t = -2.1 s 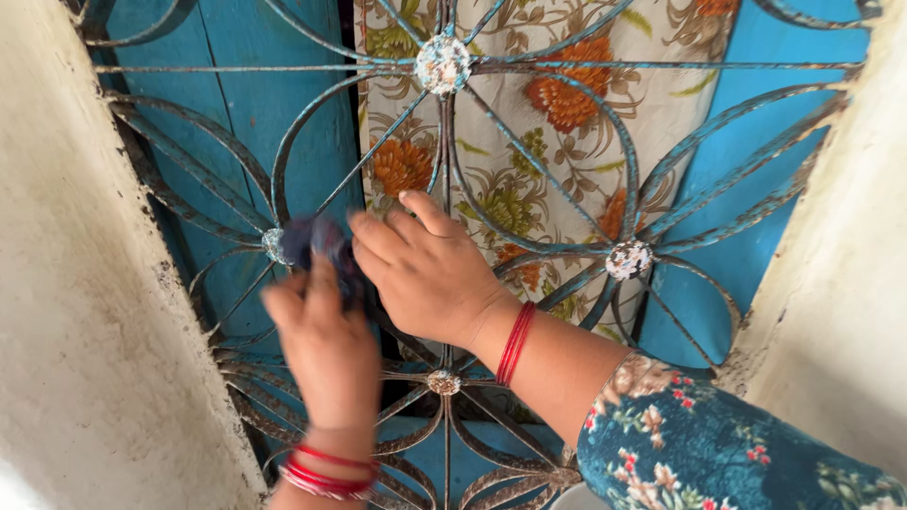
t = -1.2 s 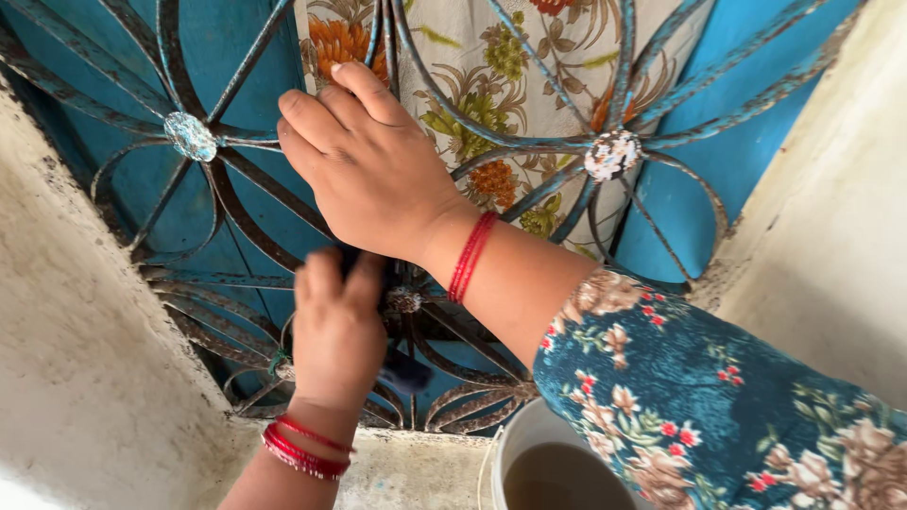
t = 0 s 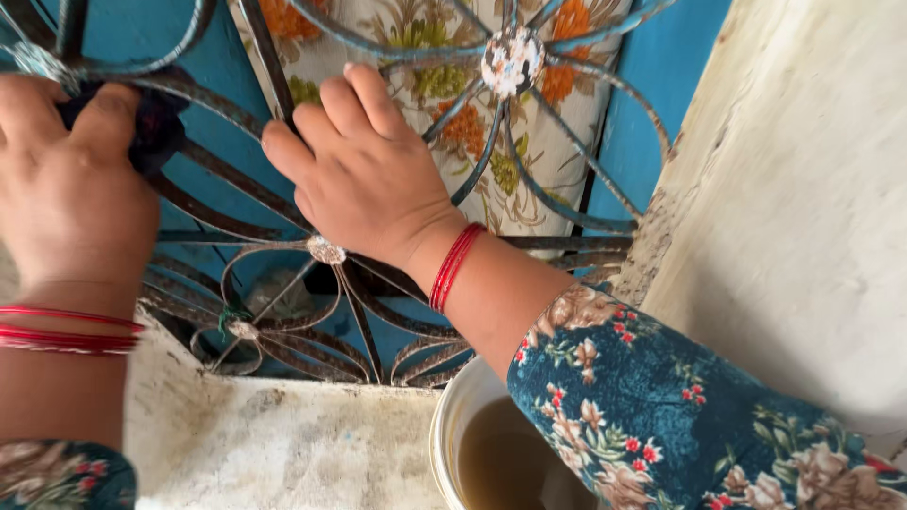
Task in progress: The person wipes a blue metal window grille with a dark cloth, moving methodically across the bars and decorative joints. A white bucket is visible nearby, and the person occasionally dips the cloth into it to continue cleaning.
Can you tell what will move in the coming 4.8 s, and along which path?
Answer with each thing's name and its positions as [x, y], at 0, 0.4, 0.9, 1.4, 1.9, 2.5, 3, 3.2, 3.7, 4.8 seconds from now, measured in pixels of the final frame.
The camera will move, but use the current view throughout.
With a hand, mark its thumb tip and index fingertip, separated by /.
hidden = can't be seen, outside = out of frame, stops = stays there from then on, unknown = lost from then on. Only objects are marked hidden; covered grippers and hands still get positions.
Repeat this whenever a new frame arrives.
dark navy cloth: [149, 125] [321, 306] [179, 154] [211, 274] [228, 227] [299, 319] [245, 289] [303, 300] outside [137, 187]
left hand: [105, 166]/[124, 120] [297, 261]/[307, 213] [166, 207]/[174, 152] [174, 243]/[126, 230] [142, 167]/[154, 144] [268, 233]/[273, 234] [204, 197]/[201, 187] [302, 252]/[283, 232] [107, 198]/[139, 164] [116, 260]/[135, 180]
right hand: [313, 153]/[289, 137] [303, 174]/[288, 142] [305, 167]/[292, 147] [306, 164]/[294, 146] [298, 167]/[282, 139] [290, 171]/[282, 146] [296, 178]/[279, 150] [286, 171]/[276, 148] [299, 163]/[285, 151] [293, 168]/[283, 152]

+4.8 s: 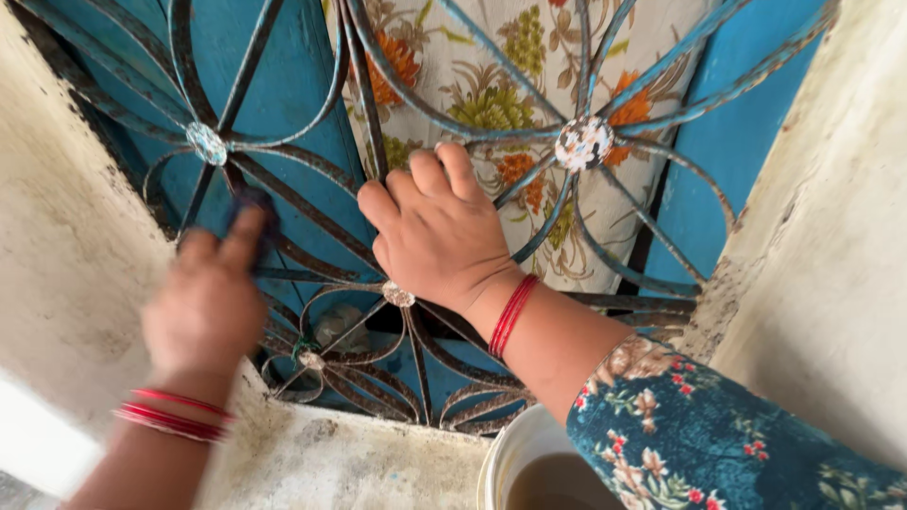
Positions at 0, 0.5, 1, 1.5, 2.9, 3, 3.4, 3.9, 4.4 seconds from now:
dark navy cloth: [255, 224] [293, 253] [367, 310] [244, 202] [298, 331] [313, 323] [302, 331] [381, 351] [342, 337]
left hand: [232, 282]/[254, 217] [258, 282]/[292, 244] [344, 319]/[348, 266] [204, 219]/[240, 184] [305, 325]/[290, 317] [314, 311]/[301, 298] [300, 340]/[285, 316] [369, 329]/[361, 302] [344, 339]/[338, 309]
right hand: [389, 219]/[385, 206] [389, 216]/[378, 205] [385, 220]/[382, 207] [388, 220]/[376, 207] [375, 218]/[367, 196] stops

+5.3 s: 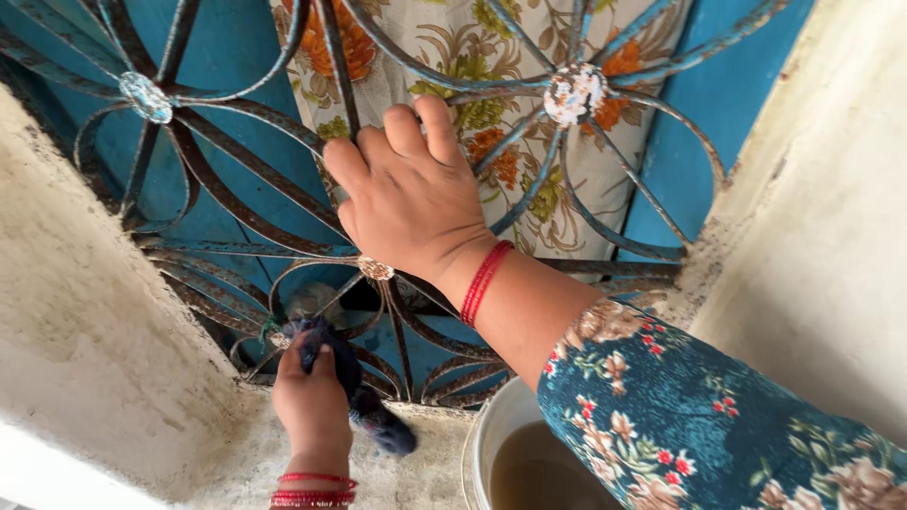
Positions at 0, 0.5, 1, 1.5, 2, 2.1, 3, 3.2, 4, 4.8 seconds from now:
dark navy cloth: [344, 375] [333, 383] [324, 387] [401, 379] [271, 408] [331, 361] [313, 348] [332, 374] [300, 375] [287, 356]
left hand: [328, 345]/[317, 330] [327, 372]/[306, 335] [316, 374]/[306, 337] [382, 321]/[385, 300] [311, 362]/[305, 324] [323, 360]/[301, 327] [301, 370]/[305, 333] [321, 372]/[311, 333] [281, 359]/[259, 336] [278, 364]/[264, 337]
right hand: [355, 183]/[345, 155] [350, 186]/[341, 161] [351, 188]/[344, 161] [352, 190]/[350, 165] [365, 182]/[352, 170] [368, 187]/[352, 172] [361, 200]/[336, 184] [360, 207]/[340, 190] [307, 331]/[309, 319] [324, 321]/[328, 315]

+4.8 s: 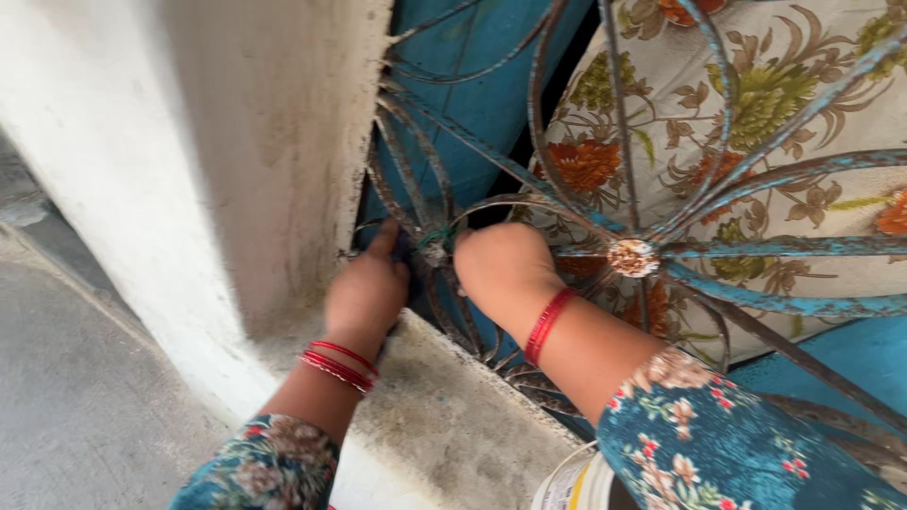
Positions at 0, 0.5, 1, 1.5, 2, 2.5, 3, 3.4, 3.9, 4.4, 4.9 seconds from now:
dark navy cloth: [400, 258] [379, 298] [382, 284] [429, 310] [361, 330] [397, 338] [417, 325] [368, 333] [412, 298] [373, 321] [387, 315]
left hand: [389, 261]/[387, 223] [385, 263]/[382, 226] [381, 273]/[362, 256] [419, 277]/[411, 241] [338, 290]/[349, 260] [380, 289]/[390, 249] [410, 286]/[415, 250] [353, 283]/[337, 240] [414, 305]/[405, 269] [367, 258]/[377, 233] [375, 272]/[394, 243]

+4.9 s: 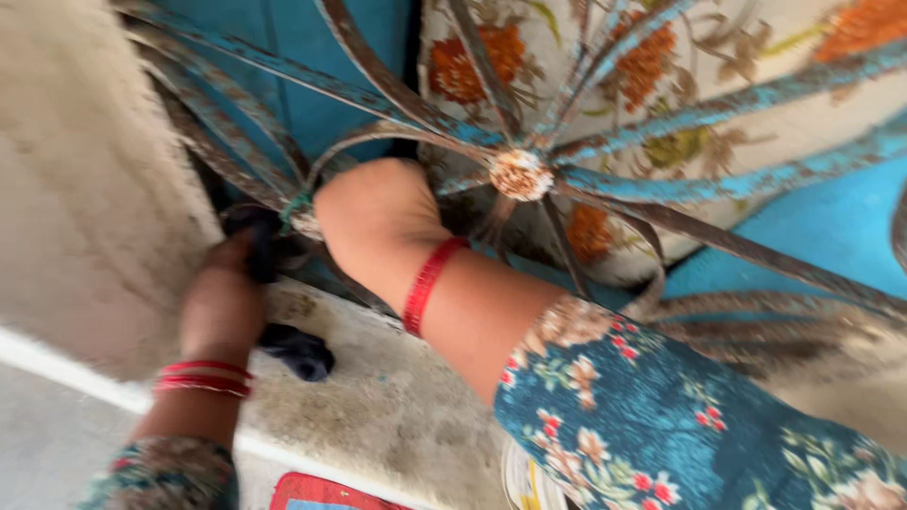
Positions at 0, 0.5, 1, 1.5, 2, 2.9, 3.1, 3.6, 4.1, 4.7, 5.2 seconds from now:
dark navy cloth: [279, 312] [251, 296] [260, 349] [256, 339] [245, 360] [238, 338] [231, 340] [251, 352] [249, 361] [302, 367] [289, 345]
left hand: [241, 267]/[254, 224] [222, 272]/[230, 236] [247, 290]/[239, 250] [247, 290]/[242, 249] [234, 298]/[233, 252] [225, 284]/[227, 235] [216, 278]/[206, 227] [246, 284]/[243, 246] [256, 299]/[258, 260] [285, 284]/[285, 241] [276, 295]/[294, 256]
right hand: [335, 208]/[337, 210] [330, 205]/[334, 209] [334, 223]/[339, 220] [334, 234]/[337, 228] [332, 237]/[338, 231] [323, 219]/[329, 220] [326, 219]/[332, 219] [331, 219]/[338, 221] [333, 221]/[340, 221] stops

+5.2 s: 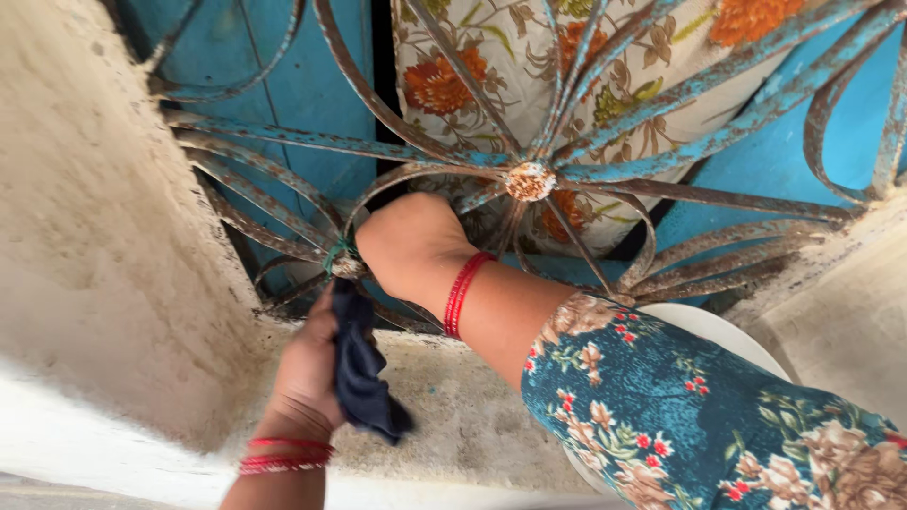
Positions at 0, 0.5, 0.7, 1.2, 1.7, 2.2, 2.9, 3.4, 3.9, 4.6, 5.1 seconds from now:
dark navy cloth: [363, 368] [355, 371] [385, 393] [307, 390] [326, 346] [332, 348] [358, 355] [311, 313] [324, 306] [309, 316] [268, 320]
left hand: [343, 325]/[344, 289] [340, 323]/[333, 291] [350, 327]/[332, 279] [268, 359]/[258, 313] [299, 289]/[287, 248] [305, 294]/[278, 253] [332, 326]/[346, 290] [295, 309]/[282, 280] [287, 268]/[289, 267] [275, 272]/[280, 283] [259, 286]/[271, 265]

